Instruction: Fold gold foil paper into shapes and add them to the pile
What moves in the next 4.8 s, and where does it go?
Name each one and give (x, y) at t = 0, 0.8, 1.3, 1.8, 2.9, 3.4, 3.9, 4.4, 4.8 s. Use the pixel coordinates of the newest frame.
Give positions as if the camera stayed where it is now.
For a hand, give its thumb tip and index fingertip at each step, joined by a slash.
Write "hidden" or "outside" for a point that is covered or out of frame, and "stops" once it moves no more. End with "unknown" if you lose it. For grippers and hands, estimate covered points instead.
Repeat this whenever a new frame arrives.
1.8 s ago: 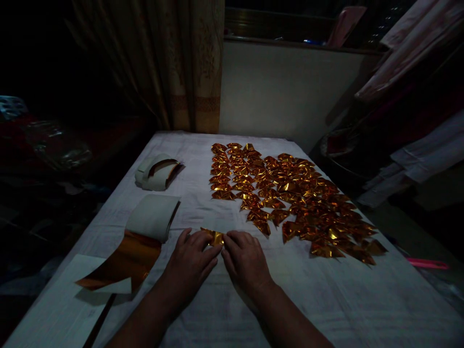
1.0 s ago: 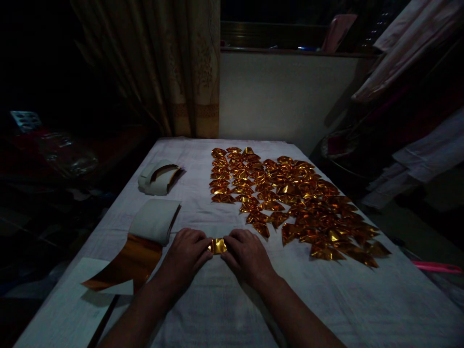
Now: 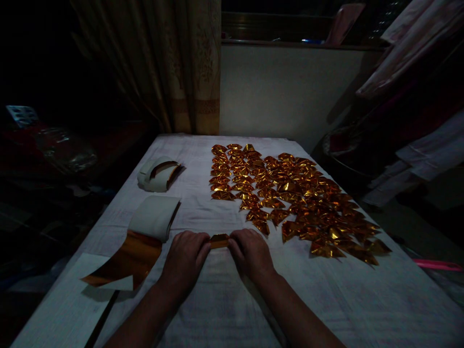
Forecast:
folded gold foil ingot: (219, 241) (219, 239) (218, 240) (225, 238) (226, 235) (226, 237) (222, 236) (219, 229) (220, 232)
left hand: (209, 243)/(210, 243) (208, 241)/(208, 242) (205, 240)/(204, 246) (224, 259)/(229, 237) (222, 240)/(224, 230) (218, 237)/(221, 242) (219, 244)/(220, 238) (218, 243)/(216, 245) (216, 245)/(214, 246)
right hand: (231, 239)/(230, 242) (232, 237)/(229, 238) (223, 258)/(222, 234) (223, 262)/(225, 234) (234, 250)/(235, 231) (242, 247)/(233, 232) (233, 245)/(225, 237) (229, 244)/(224, 242) (225, 250)/(224, 248)

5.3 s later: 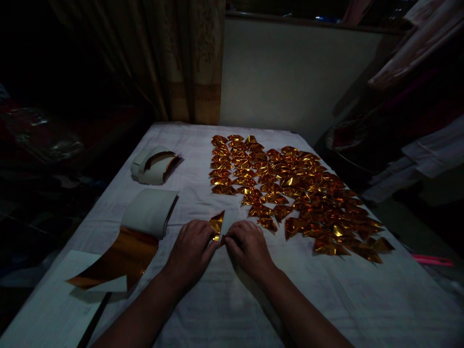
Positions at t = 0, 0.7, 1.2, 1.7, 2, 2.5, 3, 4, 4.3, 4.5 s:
left hand: (217, 240)/(214, 243) (219, 241)/(214, 242) (220, 242)/(215, 240) (217, 242)/(214, 239) (207, 238)/(208, 240) (206, 238)/(209, 241) (208, 240)/(207, 241) (222, 242)/(212, 238) (225, 245)/(212, 236) (222, 240)/(212, 236)
right hand: (228, 237)/(226, 239) (227, 237)/(227, 239) (231, 234)/(230, 235) (234, 231)/(230, 234) (242, 230)/(231, 223) (239, 227)/(225, 215) (231, 232)/(226, 233) (230, 239)/(231, 242) stops

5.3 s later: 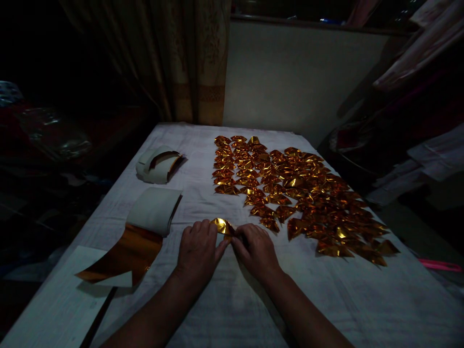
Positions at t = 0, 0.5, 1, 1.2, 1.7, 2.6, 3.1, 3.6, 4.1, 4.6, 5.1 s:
left hand: (224, 239)/(215, 232) (223, 240)/(215, 231) (220, 243)/(215, 233) (217, 244)/(214, 235) (209, 242)/(214, 236) (211, 235)/(217, 233) (211, 228)/(211, 228) (209, 224)/(211, 222) (208, 227)/(217, 220) (211, 229)/(213, 222) (210, 215)/(210, 219)
right hand: (234, 237)/(235, 237) (235, 236)/(234, 236) (229, 234)/(233, 234) (228, 242)/(231, 238) (229, 238)/(226, 232) (231, 233)/(225, 229) (232, 231)/(229, 232) (234, 227)/(231, 228) (218, 239)/(219, 218) (225, 238)/(224, 218) (232, 217)/(229, 220)

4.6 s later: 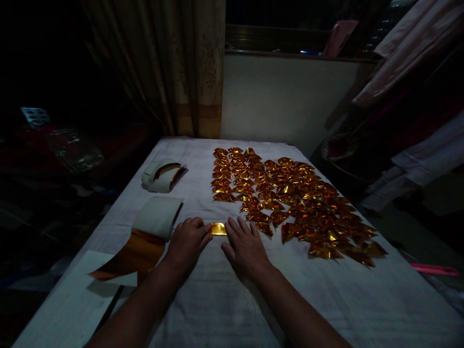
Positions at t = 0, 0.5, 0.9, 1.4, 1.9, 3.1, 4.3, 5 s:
folded gold foil ingot: (218, 229) (219, 227) (215, 216) stops
left hand: (210, 235)/(212, 228) (209, 222)/(209, 225) (207, 212)/(207, 211) (208, 209)/(209, 207) (209, 232)/(216, 218) (201, 232)/(208, 219) (210, 222)/(209, 216) (211, 217)/(208, 214)
right hand: (223, 243)/(223, 224) (230, 223)/(226, 226) (224, 216)/(221, 207) (210, 231)/(215, 213) (212, 233)/(221, 214) (215, 239)/(221, 217) (226, 225)/(225, 211) (229, 220)/(223, 220)

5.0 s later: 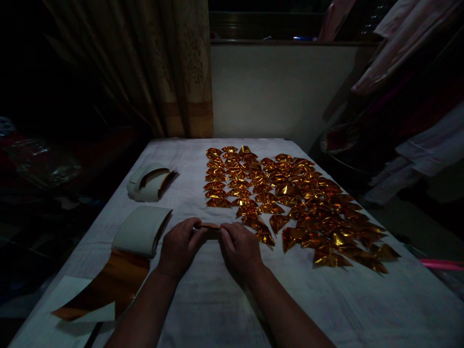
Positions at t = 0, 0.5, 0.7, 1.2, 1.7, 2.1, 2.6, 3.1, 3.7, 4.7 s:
folded gold foil ingot: (210, 226) (210, 225) (211, 227) (210, 224) (211, 227) (212, 227) (211, 229) (214, 220) (217, 215) (217, 214)
left hand: (203, 228)/(200, 224) (204, 229)/(202, 222) (202, 228)/(202, 221) (199, 225)/(200, 224) (200, 225)/(198, 228) (201, 227)/(200, 229) (202, 227)/(201, 230) (203, 215)/(202, 220) (206, 215)/(205, 218) (202, 223)/(204, 215)
right hand: (224, 229)/(218, 230) (223, 232)/(219, 224) (224, 231)/(219, 224) (225, 230)/(220, 224) (225, 229)/(220, 231) (225, 229)/(221, 232) (224, 229)/(220, 233) (224, 228)/(223, 233) (220, 232)/(233, 248) (230, 238)/(240, 254)

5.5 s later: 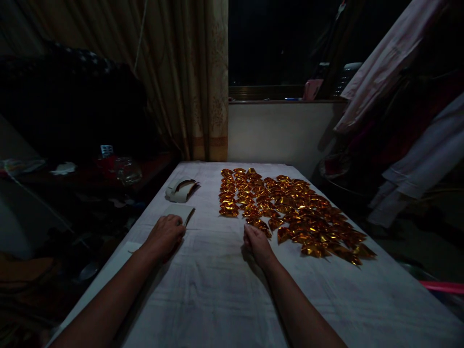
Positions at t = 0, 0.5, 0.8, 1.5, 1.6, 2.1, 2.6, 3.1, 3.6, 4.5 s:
gold foil sheet with white back: (157, 261) (207, 236) (233, 241) (236, 241) (236, 240) (224, 226) (214, 243) (218, 250) (217, 242) (222, 238)
left hand: (177, 235)/(183, 238) (208, 214)/(208, 213) (231, 214)/(231, 207) (222, 226)/(223, 224) (221, 227)/(221, 229) (214, 205)/(214, 214) (214, 226)/(213, 218) (220, 236)/(226, 230) (212, 220)/(219, 227) (215, 236)/(218, 231)
right hand: (244, 223)/(247, 238) (245, 231)/(244, 232) (248, 235)/(245, 225) (253, 231)/(245, 234) (253, 230)/(244, 232) (228, 247)/(219, 243) (217, 264)/(212, 260) (228, 262)/(219, 256) (229, 241)/(225, 241) (227, 234)/(228, 234)

